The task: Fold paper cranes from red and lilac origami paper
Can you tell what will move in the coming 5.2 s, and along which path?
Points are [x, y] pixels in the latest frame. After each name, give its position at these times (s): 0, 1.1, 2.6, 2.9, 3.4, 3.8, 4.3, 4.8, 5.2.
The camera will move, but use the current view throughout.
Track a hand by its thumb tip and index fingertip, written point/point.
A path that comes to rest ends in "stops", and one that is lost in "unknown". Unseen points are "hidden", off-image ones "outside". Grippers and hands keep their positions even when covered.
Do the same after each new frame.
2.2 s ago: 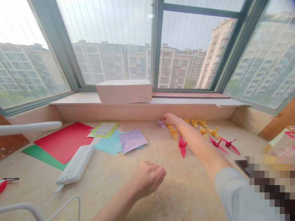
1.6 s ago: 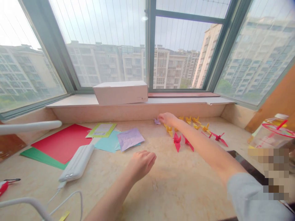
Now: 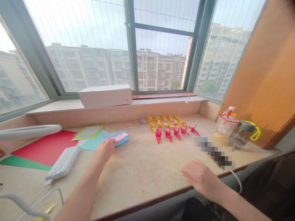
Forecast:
lilac origami sheet: [117, 138] [141, 145] [129, 139] [125, 137] [133, 137] [133, 140] [134, 140] [131, 138] [135, 142]
left hand: [117, 141]/[116, 146] [134, 142]/[134, 144] [132, 140]/[137, 143] [131, 140]/[135, 140] [138, 144]/[140, 143] [139, 144]/[140, 145] [139, 144]/[139, 150] [136, 141]/[137, 146] [138, 143]/[139, 148]
right hand: [185, 174]/[183, 177] [146, 140]/[144, 141] [141, 151]/[137, 152] [139, 141]/[138, 142] [143, 141]/[145, 141] [142, 143]/[143, 144] [141, 144]/[141, 147] [140, 145]/[141, 151] [140, 145]/[141, 148]

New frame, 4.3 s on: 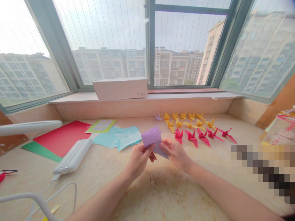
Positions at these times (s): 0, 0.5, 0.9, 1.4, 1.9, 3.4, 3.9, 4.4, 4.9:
lilac origami sheet: [153, 140] [149, 136] [154, 142] [156, 150] [160, 153] [156, 137] [155, 135] [155, 137] [157, 142]
left hand: [156, 145]/[157, 152] [153, 141]/[153, 147] [156, 144]/[156, 150] [157, 145]/[154, 151] [160, 149]/[156, 152] [156, 144]/[156, 141] [155, 141]/[157, 143] [155, 143]/[157, 143] [155, 143]/[153, 141]
right hand: [160, 144]/[158, 148] [158, 146]/[158, 153] [157, 146]/[158, 150] [161, 143]/[166, 143] [159, 146]/[161, 143] [163, 142]/[162, 144] [164, 139]/[163, 134] [165, 139]/[163, 137] [156, 150]/[155, 149]

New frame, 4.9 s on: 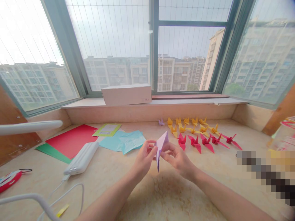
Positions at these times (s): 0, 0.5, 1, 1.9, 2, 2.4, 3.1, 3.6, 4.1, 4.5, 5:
lilac origami sheet: [161, 146] [161, 149] [159, 150] [161, 149] [162, 148] [159, 151] [160, 154] [163, 151] [160, 150] [159, 148] [154, 144]
left hand: [158, 146]/[157, 144] [159, 147]/[158, 144] [157, 145]/[154, 146] [160, 152]/[158, 148] [160, 153]/[158, 146] [164, 157]/[158, 141] [158, 155]/[161, 145] [155, 149]/[160, 142] [159, 150]/[157, 141] [160, 148]/[162, 149] [153, 143]/[153, 149]
right hand: [160, 153]/[159, 153] [163, 153]/[165, 137] [161, 151]/[158, 150] [164, 154]/[159, 154] [164, 153]/[158, 152] [163, 156]/[158, 157] [164, 155]/[160, 143] [169, 150]/[160, 144] [166, 149]/[161, 143] [165, 148]/[162, 142] [163, 152]/[159, 148]

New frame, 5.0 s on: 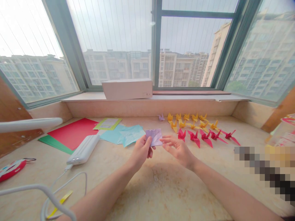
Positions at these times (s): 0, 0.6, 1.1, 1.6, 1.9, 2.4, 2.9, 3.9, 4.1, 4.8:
lilac origami sheet: [154, 138] [158, 141] [163, 142] [164, 139] [163, 139] [161, 137] [164, 139] stops
left hand: [153, 137]/[153, 142] [159, 143]/[159, 144] [164, 147]/[165, 148] [165, 147]/[166, 149] [164, 144]/[165, 149] [160, 142]/[161, 150] [163, 144]/[167, 147] [165, 145]/[166, 149] [164, 144]/[164, 148] [161, 141]/[163, 147]
right hand: [163, 145]/[159, 141] [165, 144]/[162, 146] [168, 139]/[165, 139] [169, 139]/[166, 138] [169, 137]/[170, 128] [166, 140]/[166, 134] [167, 140]/[165, 142] [169, 138]/[172, 136] [167, 141]/[168, 135] [166, 142]/[167, 142]

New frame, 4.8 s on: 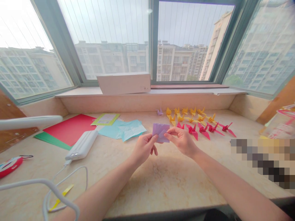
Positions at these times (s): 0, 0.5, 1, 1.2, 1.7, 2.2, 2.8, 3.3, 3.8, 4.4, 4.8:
lilac origami sheet: [161, 133] [160, 133] [160, 132] [160, 131] [163, 133] [163, 141] stops
left hand: [159, 135]/[162, 141] [161, 138]/[162, 144] [160, 136]/[161, 143] [160, 136]/[161, 143] [161, 136]/[163, 143] [161, 138]/[161, 140] [159, 136]/[158, 135] [158, 135]/[159, 136] [158, 134]/[160, 135] [158, 133]/[160, 137] [161, 137]/[163, 143]
right hand: [165, 136]/[166, 135] [164, 137]/[167, 137] [166, 134]/[171, 129] [165, 133]/[169, 127] [165, 132]/[163, 131] [163, 137]/[166, 133] [162, 137]/[161, 134] [165, 139]/[161, 135] [169, 134]/[164, 136] [165, 137]/[163, 134] [164, 137]/[166, 126]

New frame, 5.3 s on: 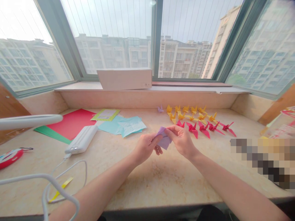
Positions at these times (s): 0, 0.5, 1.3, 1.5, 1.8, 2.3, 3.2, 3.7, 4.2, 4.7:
lilac origami sheet: [163, 138] [164, 135] [161, 126] [161, 127] [162, 128] [162, 126] [160, 129] [165, 136] stops
left hand: [162, 137]/[163, 146] [161, 133]/[165, 138] [160, 132]/[160, 127] [163, 135]/[165, 133] [166, 138]/[165, 134] [162, 134]/[164, 136] [163, 134]/[163, 143] [163, 140]/[161, 148] [161, 134]/[162, 132] [160, 133]/[161, 132]
right hand: [165, 130]/[164, 132] [167, 133]/[166, 133] [167, 130]/[168, 129] [168, 130]/[169, 128] [168, 130]/[168, 128] [168, 128]/[168, 128] [166, 130]/[168, 126] [162, 137]/[163, 129] [166, 133]/[165, 136] [169, 132]/[165, 136]

